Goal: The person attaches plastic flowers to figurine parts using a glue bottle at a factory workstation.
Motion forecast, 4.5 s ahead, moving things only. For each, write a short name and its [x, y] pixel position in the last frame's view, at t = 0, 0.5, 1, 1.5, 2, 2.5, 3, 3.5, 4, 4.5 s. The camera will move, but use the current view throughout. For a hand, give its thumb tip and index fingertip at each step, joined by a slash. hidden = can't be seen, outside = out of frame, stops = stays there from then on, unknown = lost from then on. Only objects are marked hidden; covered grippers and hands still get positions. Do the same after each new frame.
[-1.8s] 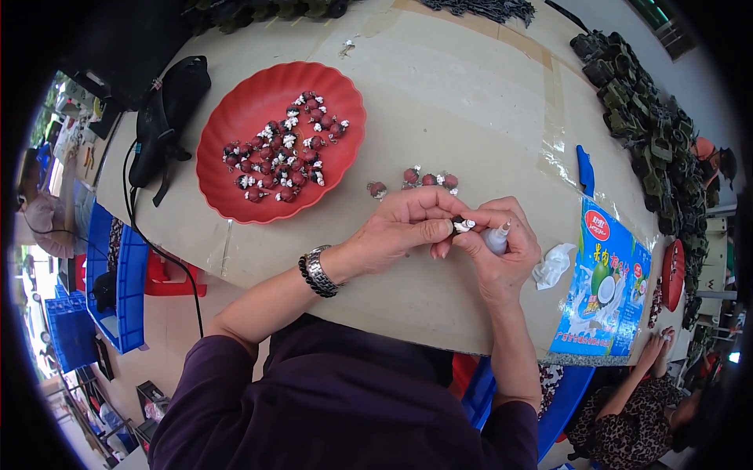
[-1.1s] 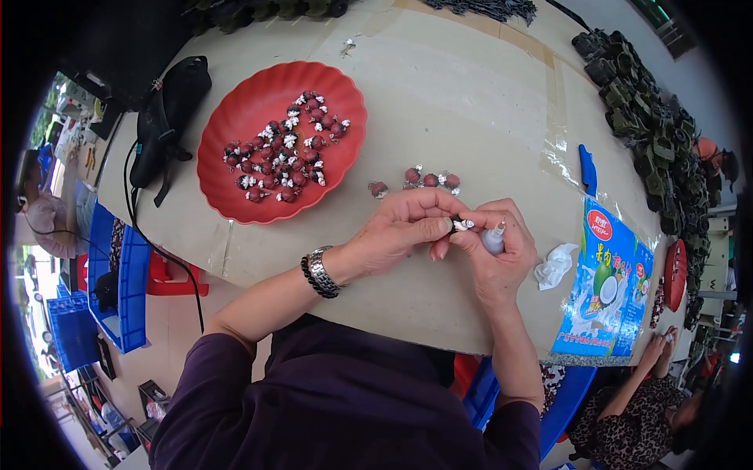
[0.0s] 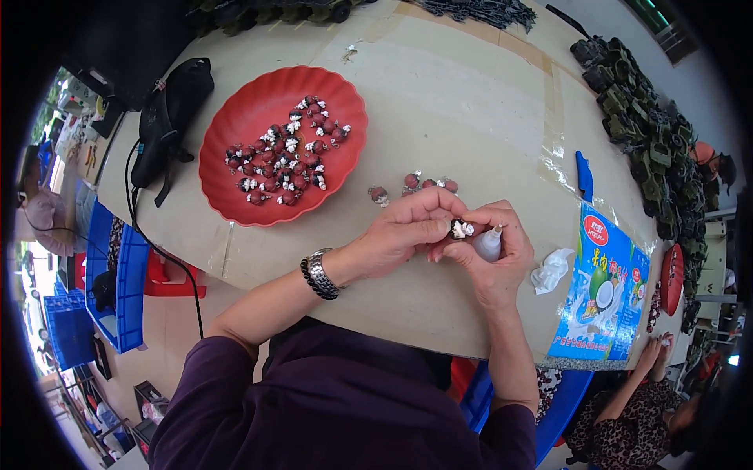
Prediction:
left hand: [449, 219]/[463, 216] [448, 219]/[452, 220] [449, 223]/[449, 224] [447, 223]/[448, 224] [448, 222]/[448, 222] [447, 219]/[450, 223] [447, 220]/[448, 225] [447, 219]/[449, 222] stops

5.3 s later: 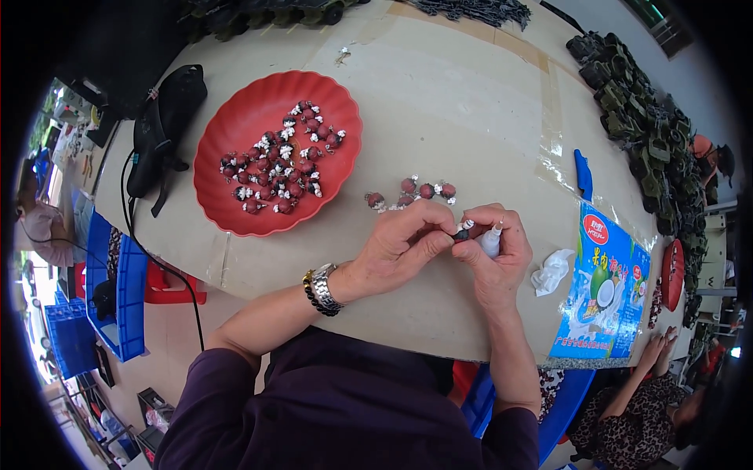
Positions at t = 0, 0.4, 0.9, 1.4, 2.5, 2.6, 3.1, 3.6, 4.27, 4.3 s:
left hand: [446, 240]/[447, 231] [446, 240]/[441, 233] [447, 241]/[443, 233] [446, 240]/[444, 234] [448, 244]/[443, 232] [447, 244]/[443, 234] [446, 245]/[443, 239] [445, 247]/[440, 243] [448, 233]/[461, 200] [447, 233]/[463, 200]
right hand: [448, 245]/[471, 217] [449, 246]/[471, 218] [449, 248]/[470, 220] [449, 249]/[469, 220] [450, 247]/[465, 216] [451, 247]/[465, 216] [448, 251]/[464, 223] [448, 254]/[460, 226] [465, 236]/[474, 216] [465, 235]/[473, 216]

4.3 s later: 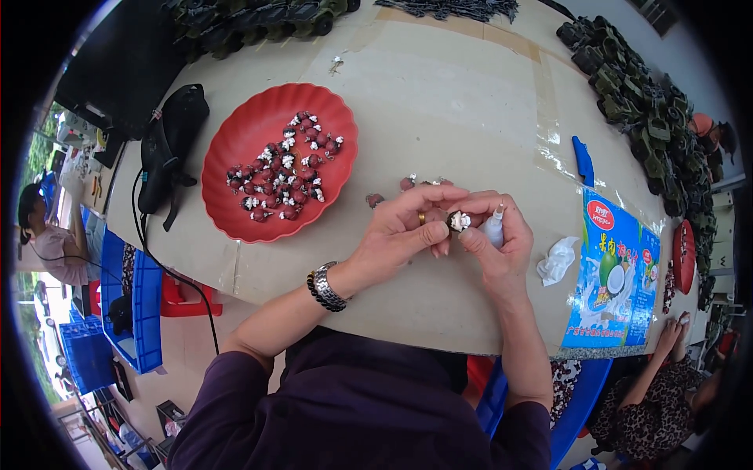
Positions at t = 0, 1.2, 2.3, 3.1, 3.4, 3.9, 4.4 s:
dark red figurine with white flower: [459, 222] [449, 222] [450, 238] [448, 243] [447, 237] stops
left hand: [447, 226]/[461, 193] [451, 240]/[451, 214] [454, 256]/[451, 229] [456, 265]/[451, 235] [453, 255]/[445, 228] [446, 245]/[442, 223] [447, 248]/[442, 229]
right hand: [464, 227]/[471, 208] [452, 233]/[464, 223] [452, 252]/[467, 235] [454, 251]/[467, 235] [462, 232]/[467, 226] [463, 224]/[462, 226] [460, 224]/[457, 226]

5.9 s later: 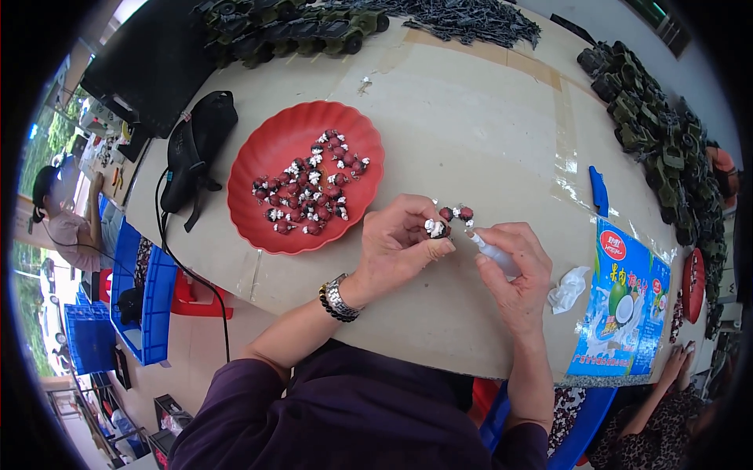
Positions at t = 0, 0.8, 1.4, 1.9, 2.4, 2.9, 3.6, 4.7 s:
small white glue bottle: [499, 256] [489, 256] [487, 256] [486, 256] [486, 256] [485, 256] [498, 256] [506, 228]
right hand: [483, 259]/[484, 233] [476, 261]/[476, 234] [474, 260]/[475, 233] [476, 258]/[476, 234] [476, 260]/[476, 234] [476, 262]/[475, 235] [483, 262]/[486, 234] [494, 232]/[494, 204]

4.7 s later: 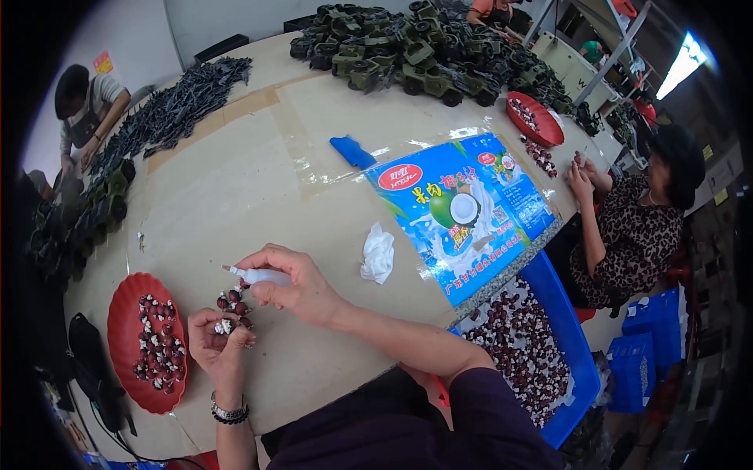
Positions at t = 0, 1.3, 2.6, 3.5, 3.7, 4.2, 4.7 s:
small white glue bottle: [264, 277] [265, 281] [269, 280] [271, 296] [276, 292] [281, 299] [278, 306]
dark red figurine with white flower: [224, 327] [227, 336] [234, 336] [245, 324] [248, 320] [252, 319] [246, 325]
left hand: [241, 326]/[220, 316] [246, 336]/[224, 326] [255, 337]/[235, 326] [262, 328]/[237, 314] [262, 326]/[243, 313] stops
right hand: [255, 290]/[242, 270] [256, 298]/[242, 271] [261, 297]/[249, 270] [264, 320]/[259, 290] [265, 315]/[265, 284] [265, 310]/[266, 291] [259, 317]/[261, 303]

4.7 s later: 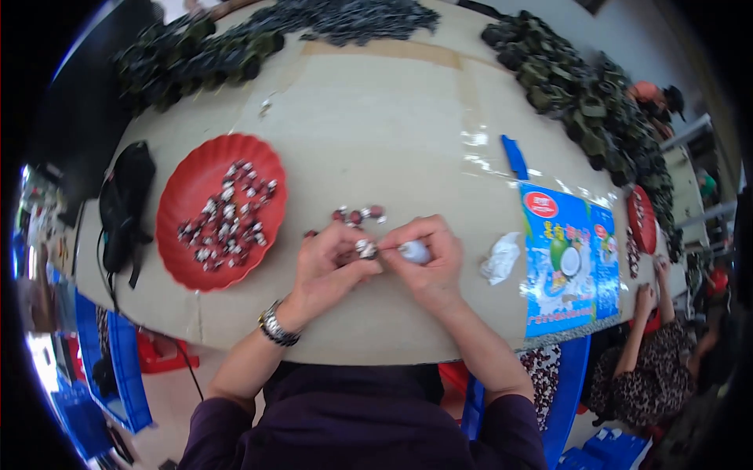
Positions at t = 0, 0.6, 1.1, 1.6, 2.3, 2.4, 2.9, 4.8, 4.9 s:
small white glue bottle: [414, 251] [411, 243] [444, 223] [459, 223] [449, 211] [449, 208] [443, 203] [419, 208] [420, 208]
dark red figurine with white flower: [366, 249] [352, 240] hidden hidden hidden hidden hidden hidden hidden
left hand: [376, 264]/[368, 242] [367, 254]/[358, 233] [262, 186]/[306, 174] [279, 236]/[294, 240] unknown
right hand: [385, 250]/[399, 238] [381, 247]/[400, 228] [418, 226]/[439, 207] [432, 227]/[452, 207] [423, 212]/[440, 194] [426, 211]/[443, 193] [420, 209]/[437, 191] [405, 216]/[415, 189] [404, 218]/[414, 191]

